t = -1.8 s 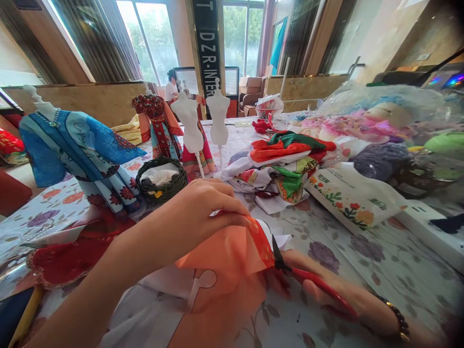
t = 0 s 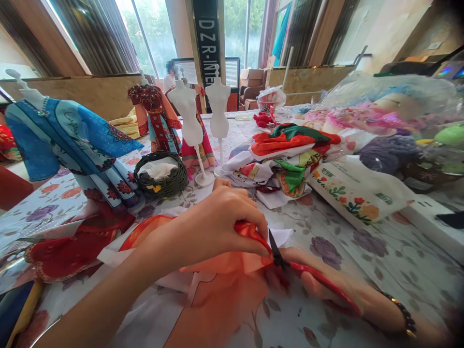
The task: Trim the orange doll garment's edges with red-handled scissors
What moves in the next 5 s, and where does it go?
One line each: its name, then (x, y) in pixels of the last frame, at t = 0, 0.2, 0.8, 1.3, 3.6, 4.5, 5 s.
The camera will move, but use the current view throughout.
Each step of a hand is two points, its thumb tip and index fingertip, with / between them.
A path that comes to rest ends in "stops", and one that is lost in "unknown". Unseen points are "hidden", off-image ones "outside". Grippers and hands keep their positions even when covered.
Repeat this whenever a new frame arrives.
left hand: (273, 254)/(263, 247) (273, 255)/(264, 249) (276, 252)/(262, 239) stops
right hand: (285, 283)/(294, 287) (287, 285)/(294, 285) (292, 275)/(290, 289) (306, 271)/(287, 289) (302, 274)/(286, 291) unknown

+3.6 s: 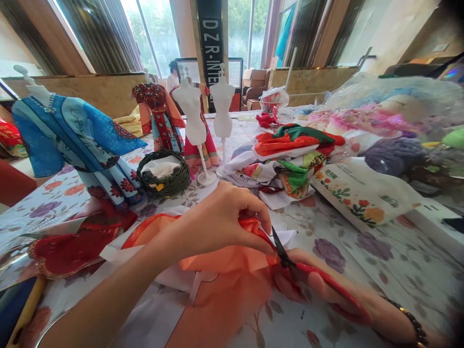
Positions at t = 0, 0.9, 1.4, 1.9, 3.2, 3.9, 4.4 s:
left hand: (281, 252)/(265, 238) (284, 253)/(264, 237) (283, 252)/(264, 237) (284, 253)/(264, 236) (283, 264)/(267, 243) (280, 261)/(264, 241) (279, 260)/(264, 240)

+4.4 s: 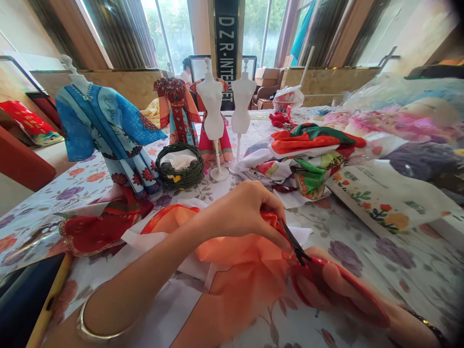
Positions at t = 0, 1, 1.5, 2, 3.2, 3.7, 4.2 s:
orange doll garment fabric with red and white edges: (236, 265) (235, 262) (237, 261) (235, 258) (236, 253) stops
left hand: (301, 252)/(283, 234) (299, 248)/(286, 232) (300, 246)/(285, 234) (300, 246)/(285, 234) (295, 240)/(284, 231) (289, 242)/(281, 231) (277, 243)/(280, 236)

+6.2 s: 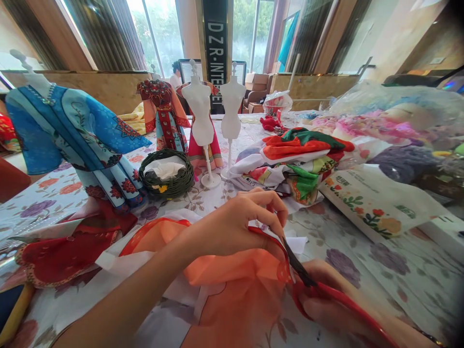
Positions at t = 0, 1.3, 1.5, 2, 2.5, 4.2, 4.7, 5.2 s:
red-handled scissors: (313, 288) (309, 287) (308, 286) (341, 327) (327, 322) (288, 244) (283, 261) (294, 273)
orange doll garment fabric with red and white edges: (228, 278) (225, 278) (225, 278) (233, 282) (231, 287) (206, 237) (196, 204) (202, 211)
left hand: (291, 258)/(283, 254) (279, 261)/(285, 243) (263, 249)/(272, 231) (232, 253)/(242, 244) (217, 246)/(225, 242) (192, 133)/(189, 123) (41, 61)/outside unknown

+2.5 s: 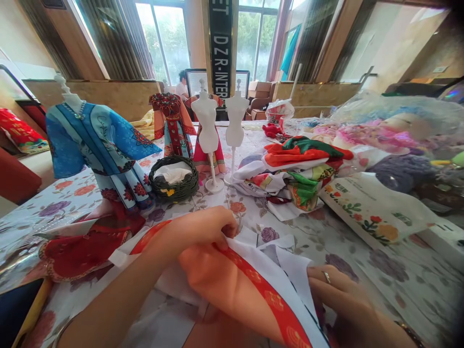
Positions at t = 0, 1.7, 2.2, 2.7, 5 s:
red-handled scissors: (322, 319) (288, 248) (283, 263) (293, 274) (325, 249)
orange doll garment fabric with red and white edges: (233, 286) (211, 238) (204, 207) (213, 212) (194, 288)
left hand: (221, 247)/(228, 244) (200, 143)/(198, 134) (91, 93)/(72, 38) unknown
right hand: (312, 317)/(322, 325) (292, 252)/(290, 247) (283, 275)/(275, 271) (274, 297)/(263, 252) (304, 251)/(323, 259)

